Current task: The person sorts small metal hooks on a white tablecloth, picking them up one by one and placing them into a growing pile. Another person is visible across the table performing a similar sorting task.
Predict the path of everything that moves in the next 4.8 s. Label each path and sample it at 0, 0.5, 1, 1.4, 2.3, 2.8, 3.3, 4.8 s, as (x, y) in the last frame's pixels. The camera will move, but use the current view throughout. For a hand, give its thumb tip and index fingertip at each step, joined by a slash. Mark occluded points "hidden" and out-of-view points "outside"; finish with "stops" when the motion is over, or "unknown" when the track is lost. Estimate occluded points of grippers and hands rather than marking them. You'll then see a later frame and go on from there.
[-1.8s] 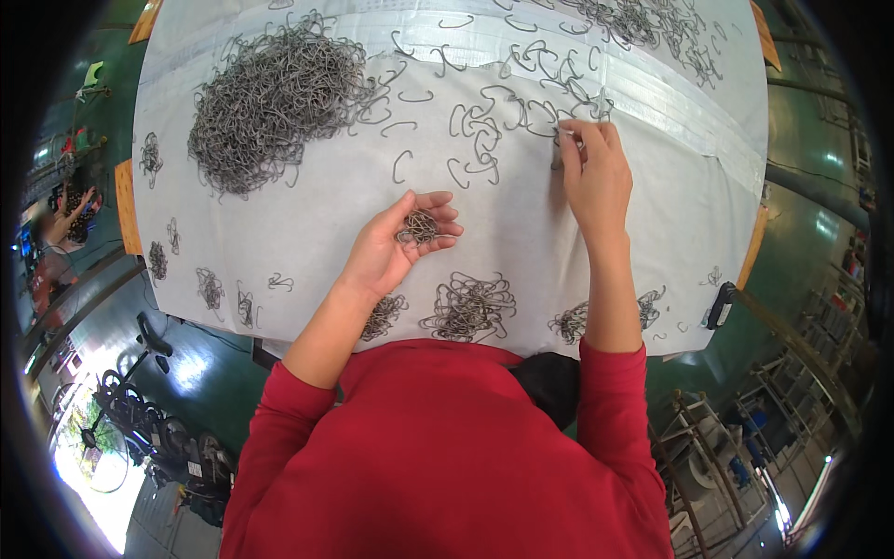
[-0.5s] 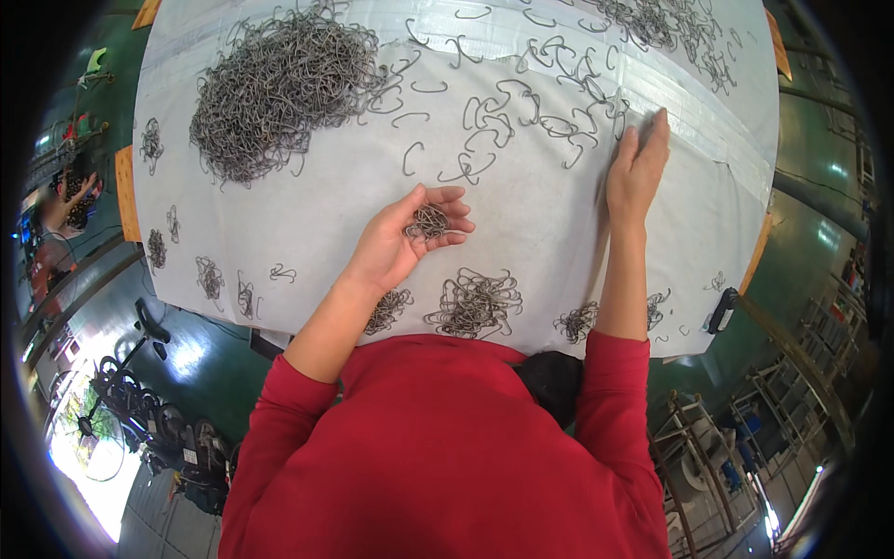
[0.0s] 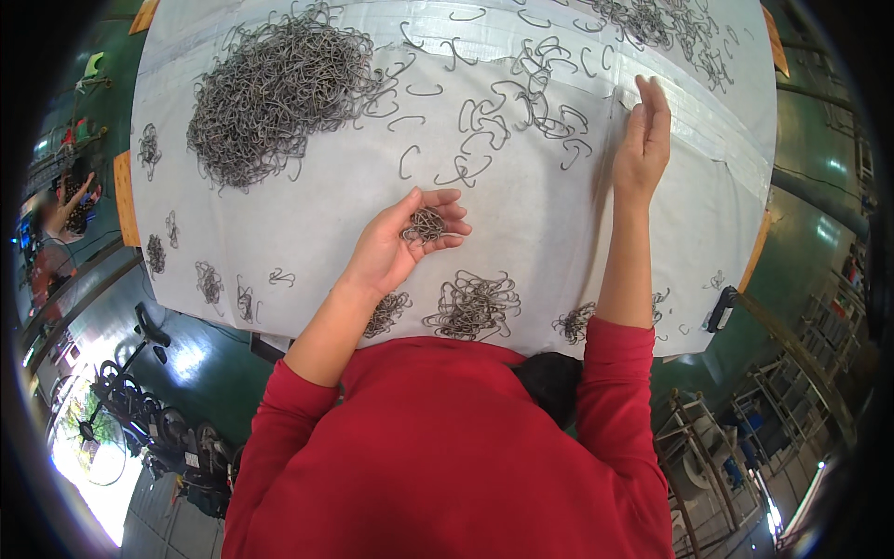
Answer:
handful of small metal hooks: (423, 225) (459, 236) (451, 238) (338, 222) (369, 205) (372, 201) (350, 212) (346, 208)
left hand: (412, 189)/(453, 196) (456, 197)/(495, 211) (443, 199)/(481, 212) (320, 193)/(355, 189) (353, 176)/(390, 175) (353, 178)/(387, 175) (329, 187)/(364, 187) (326, 179)/(363, 179)
right hand: (639, 106)/(650, 81) (573, 169)/(577, 167) (577, 155)/(597, 124) (544, 77)/(584, 48) (481, 171)/(527, 111) (396, 56)/(397, 10) (661, 4)/outside (591, 107)/(604, 79)

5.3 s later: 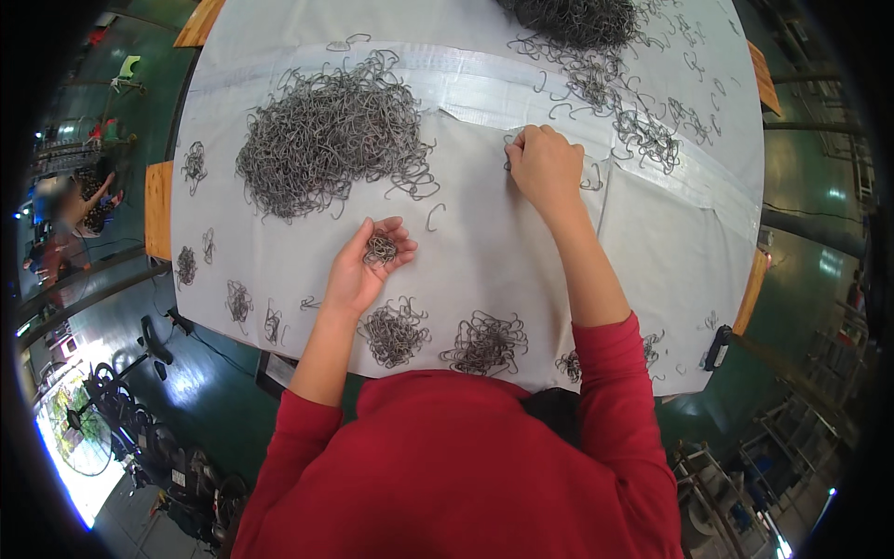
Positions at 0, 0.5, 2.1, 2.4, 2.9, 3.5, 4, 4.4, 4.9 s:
right hand: (509, 150)/(521, 150) (569, 201)/(566, 203) (515, 215)/(535, 174) (529, 209)/(548, 171) (525, 144)/(540, 112) (573, 120)/(582, 98) (595, 114)/(591, 102) (625, 141)/(615, 109) (499, 125)/(519, 88)

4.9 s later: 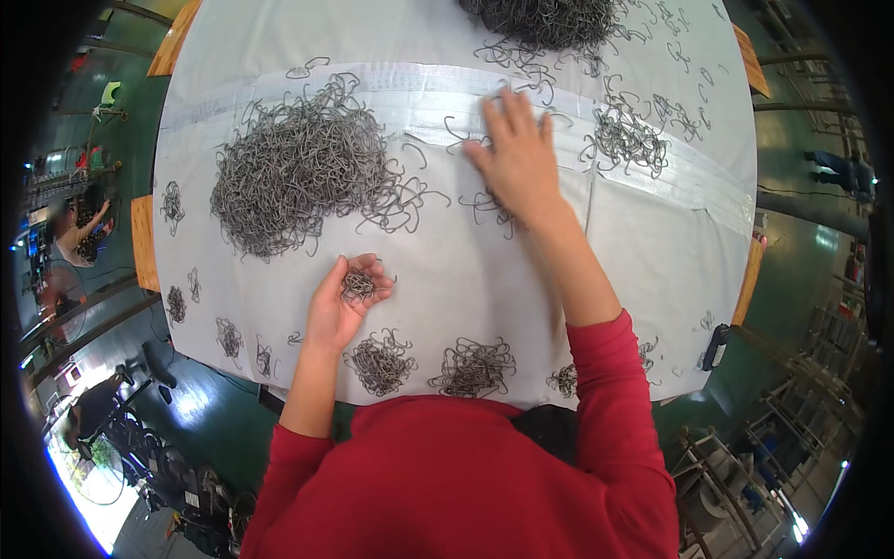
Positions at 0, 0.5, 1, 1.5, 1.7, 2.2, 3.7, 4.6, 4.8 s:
handful of small metal hooks: (358, 285) (358, 286) (359, 286) (360, 286) (358, 288) (359, 278) (416, 289) (423, 298) (426, 295)
right hand: (470, 142)/(489, 99) (519, 138)/(529, 103) (478, 259)/(502, 200) (540, 134)/(543, 119) (516, 117)/(521, 116) (593, 346)/(596, 344) (549, 163)/(555, 161) (539, 183)/(525, 179) (546, 207)/(533, 201)

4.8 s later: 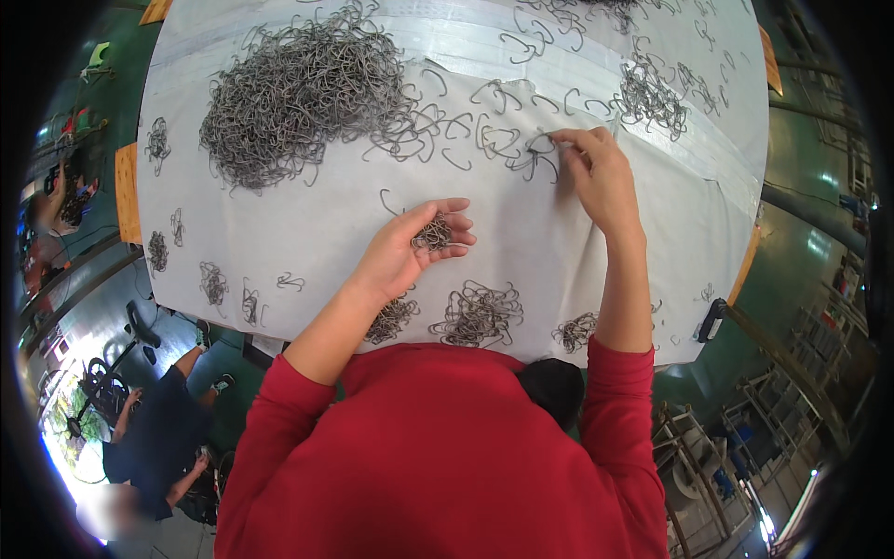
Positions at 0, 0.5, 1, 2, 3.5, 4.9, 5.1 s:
handful of small metal hooks: (434, 232) (434, 232) (436, 234) (385, 240) (365, 230) stops
loose tangle of metal hooks: (652, 98) (652, 98) (652, 98) hidden (614, 73) (573, 97) (576, 99)
left hand: (429, 203)/(463, 204) (426, 201)/(464, 206) (430, 202)/(467, 208) (366, 217)/(397, 209) (347, 203)/(384, 200) stops
right hand: (568, 152)/(555, 145) (556, 144)/(543, 133) (579, 189)/(573, 175) (473, 113)/(497, 73) (590, 83)/(617, 63) (557, 69)/(561, 64) (558, 65)/(562, 63)

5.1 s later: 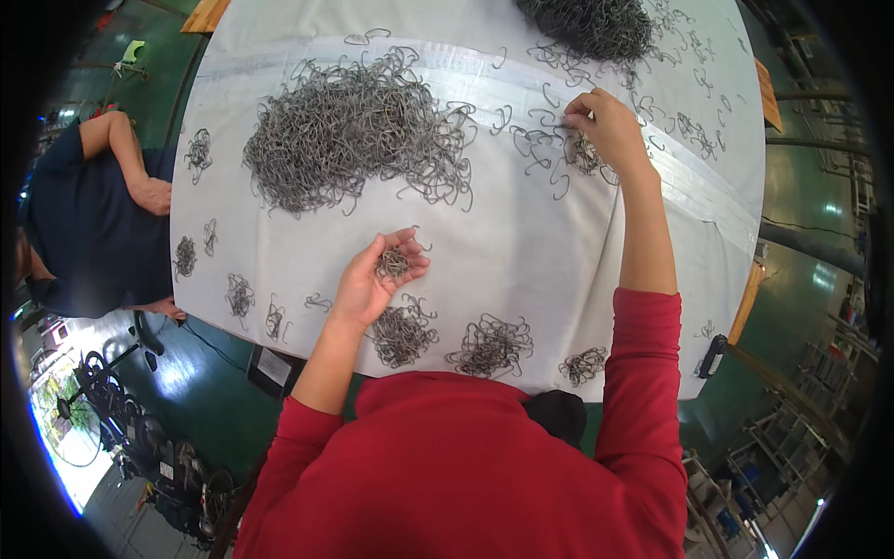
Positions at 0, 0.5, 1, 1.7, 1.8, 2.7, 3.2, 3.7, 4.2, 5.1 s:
handful of small metal hooks: (393, 261) (393, 260) (390, 255) (391, 260) (394, 256) (391, 259) (409, 257) (479, 246) (449, 260) (450, 262)
loose tangle of metal hooks: (587, 150) (590, 153) (617, 145) stops
left hand: (378, 235)/(411, 234) (378, 234)/(412, 232) (375, 227)/(410, 223) (376, 233)/(409, 228) (379, 228)/(413, 224) (376, 232)/(409, 230) (395, 228)/(428, 229) (472, 212)/(504, 219) (444, 230)/(469, 236) (444, 232)/(475, 239)
right hand: (571, 119)/(575, 117) (585, 126)/(587, 127) (536, 331)/(536, 323) (554, 168)/(566, 170) (563, 167)/(568, 173) (555, 197)/(566, 169) (585, 130)/(591, 131) (558, 188)/(551, 182) (568, 184)/(559, 176) (578, 163)/(575, 148)

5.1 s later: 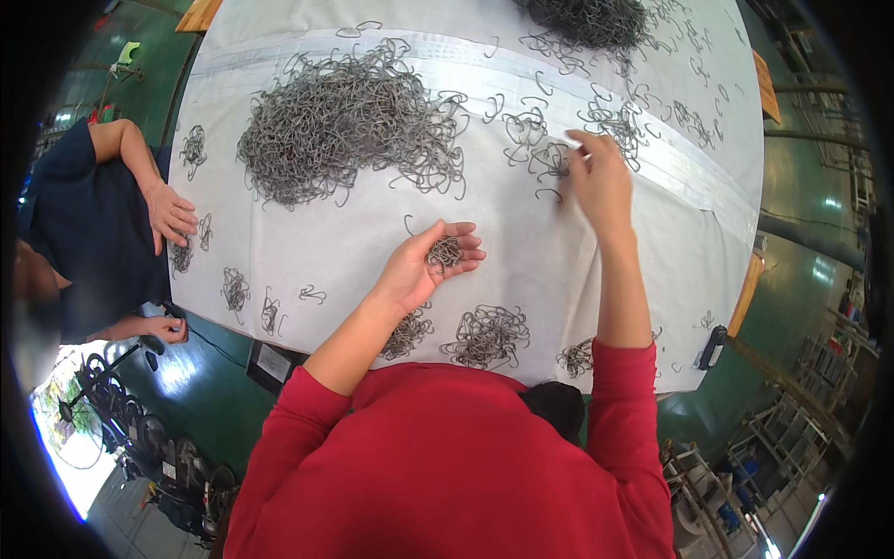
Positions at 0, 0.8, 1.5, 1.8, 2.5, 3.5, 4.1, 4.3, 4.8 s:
handful of small metal hooks: (444, 253) (488, 246) (436, 244) (435, 243) (433, 243) (412, 265) (419, 261) (422, 263) (426, 261)
left hand: (438, 223)/(470, 229) (482, 212)/(514, 222) (428, 215)/(459, 222) unknown
right hand: (574, 153)/(571, 137) (531, 203)/(528, 195) (599, 130)/(603, 123) (633, 119)/(635, 109) (601, 139)/(606, 137) (603, 362)/(601, 355) (554, 204)/(550, 192) (574, 175)/(568, 168) (551, 158)/(542, 148)

